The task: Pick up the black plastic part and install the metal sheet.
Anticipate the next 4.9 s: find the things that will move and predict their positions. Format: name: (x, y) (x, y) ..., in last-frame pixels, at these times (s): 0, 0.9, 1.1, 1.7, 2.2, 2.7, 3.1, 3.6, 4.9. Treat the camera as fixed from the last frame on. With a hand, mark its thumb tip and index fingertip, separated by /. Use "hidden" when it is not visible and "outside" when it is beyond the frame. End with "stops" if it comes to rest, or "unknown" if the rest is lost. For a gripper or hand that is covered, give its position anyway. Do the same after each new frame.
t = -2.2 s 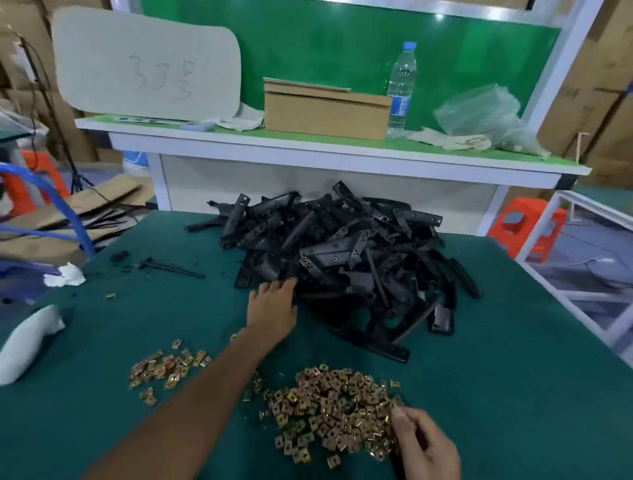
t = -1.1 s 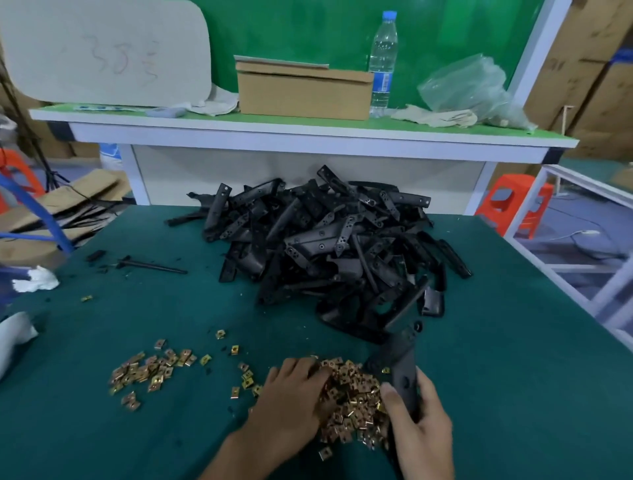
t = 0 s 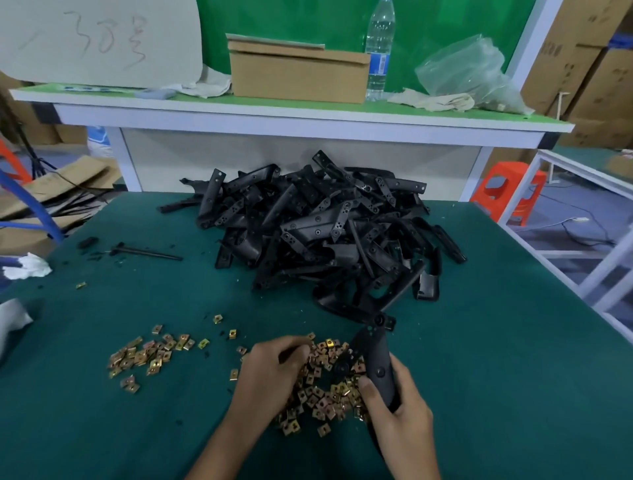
small brass metal clip: hidden hidden hidden hidden (340, 348) (341, 354) (350, 348) (353, 346) (353, 364)
left hand: (307, 346)/(316, 339) (300, 334)/(309, 332) (303, 336)/(309, 332) (298, 333)/(304, 325) (331, 346)/(337, 338) (336, 350)/(341, 342) (332, 338)/(334, 335) (310, 346)/(308, 343) (364, 315)/(357, 330)

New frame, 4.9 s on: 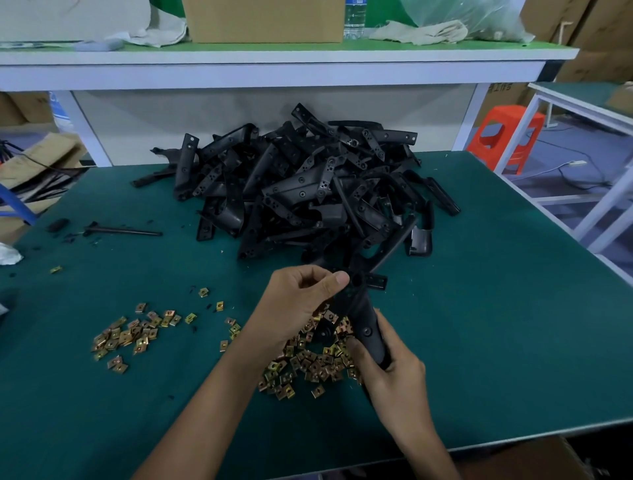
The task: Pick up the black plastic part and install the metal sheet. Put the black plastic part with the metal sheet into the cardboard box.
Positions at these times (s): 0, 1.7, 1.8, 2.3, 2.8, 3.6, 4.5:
black plastic part: (354, 276) (354, 276) (354, 276) (346, 278) (364, 326) (448, 338) (398, 334)
left hand: (350, 275)/(344, 291) (364, 304)/(363, 294) (367, 307)/(374, 302) (305, 318)/(315, 319) (322, 308)/(323, 287) (375, 302)/(377, 298) (342, 311)/(347, 327)
right hand: (352, 345)/(365, 307) outside (547, 383)/(549, 371) (361, 285)/(367, 277) (396, 354)/(398, 304) (451, 331)/(443, 313) (393, 334)/(387, 309)

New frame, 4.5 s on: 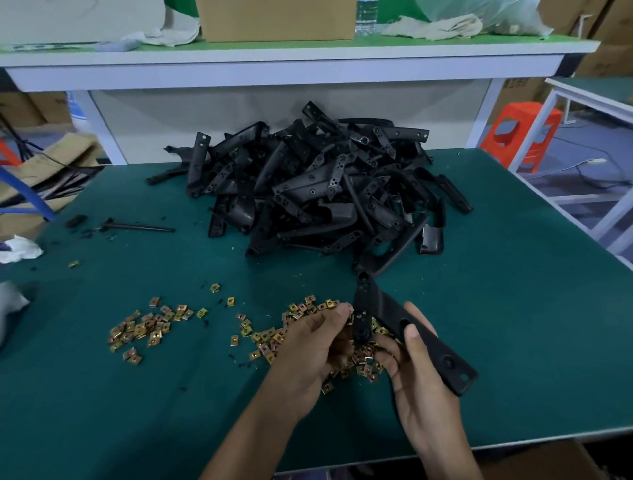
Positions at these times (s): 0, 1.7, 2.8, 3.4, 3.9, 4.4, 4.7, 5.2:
black plastic part: (408, 332) hidden (394, 342) (386, 344) (380, 346) (432, 389) outside hidden
small brass metal clip: (351, 319) hidden (338, 336) (330, 339) hidden hidden hidden hidden

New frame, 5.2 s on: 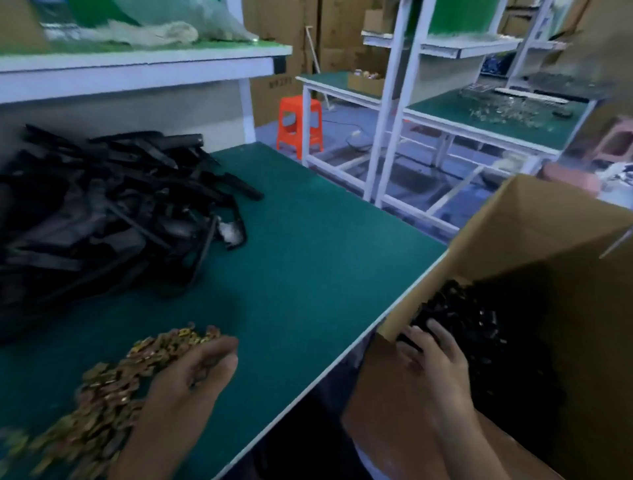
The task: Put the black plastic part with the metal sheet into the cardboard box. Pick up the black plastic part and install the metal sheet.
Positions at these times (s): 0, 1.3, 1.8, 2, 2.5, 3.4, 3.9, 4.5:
black plastic part: (202, 253) (217, 333) (202, 343) (201, 348) (197, 355) (207, 348) (213, 348) (216, 345)
small brass metal clip: hidden hidden hidden hidden hidden (124, 388) (131, 380) (139, 372)
left hand: (233, 358)/(240, 338) (138, 356)/(131, 360) (104, 377)/(115, 367) (112, 384)/(126, 366) (113, 391)/(119, 383) (130, 387)/(128, 378) (139, 373)/(133, 371) (114, 382)/(112, 368)
right hand: (409, 330)/(420, 321) (206, 327)/(198, 336) (174, 358)/(180, 346) (175, 363)/(182, 348) (169, 373)/(176, 361) (175, 361)/(183, 355) (181, 356)/(182, 349) (184, 355)/(183, 349)

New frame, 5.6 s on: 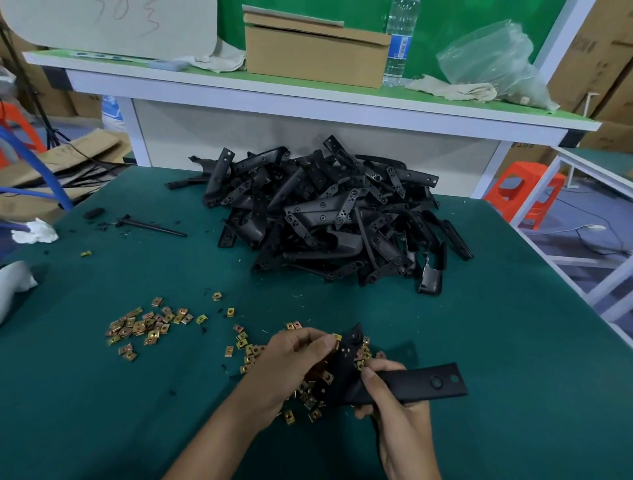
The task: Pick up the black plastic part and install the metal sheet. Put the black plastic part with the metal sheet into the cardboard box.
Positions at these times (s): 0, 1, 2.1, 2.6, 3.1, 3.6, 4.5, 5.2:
black plastic part: (392, 384) (383, 390) outside hidden hidden hidden hidden hidden
black plastic part: (432, 271) (432, 271) (432, 271) (432, 271) (459, 274) (358, 377) (331, 356) (399, 381)
left hand: (334, 336)/(342, 348) (339, 358)/(344, 365) (416, 410)/(405, 376) (361, 383)/(374, 367) (307, 366)/(314, 352) (327, 375)/(330, 351) (343, 386)/(337, 360) (349, 383)/(341, 358)
right hand: (362, 375)/(363, 374) (354, 381)/(358, 384) outside (488, 347)/(487, 341) (445, 280)/(447, 288) (369, 359)/(387, 353) (326, 347)/(342, 360) (386, 378)/(379, 355)

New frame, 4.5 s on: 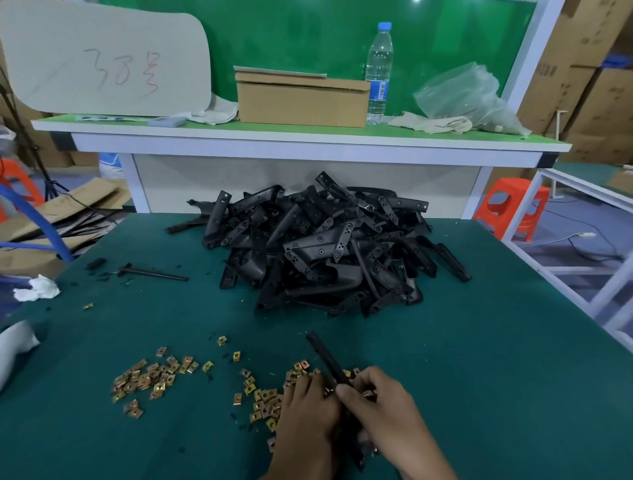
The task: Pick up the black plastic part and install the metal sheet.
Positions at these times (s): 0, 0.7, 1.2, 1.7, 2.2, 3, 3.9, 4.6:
black plastic part: (342, 396) (413, 417) (413, 421) (415, 422) (417, 420) (430, 413) (431, 416) (386, 350)
small brass metal clip: hidden hidden hidden (337, 391) (338, 390) (368, 423) hidden hidden
left hand: (358, 426)/(348, 398) (363, 423)/(352, 396) (357, 399)/(346, 393) (341, 394)/(348, 384) (334, 394)/(342, 388) (361, 424)/(367, 428) (375, 420)/(380, 429) (355, 359)/(358, 364)
right hand: (337, 386)/(354, 399) (400, 415)/(391, 390) (407, 400)/(375, 396) (403, 404)/(375, 393) (403, 406)/(379, 391) (410, 401)/(402, 371) (399, 413)/(399, 374) (363, 342)/(370, 317)

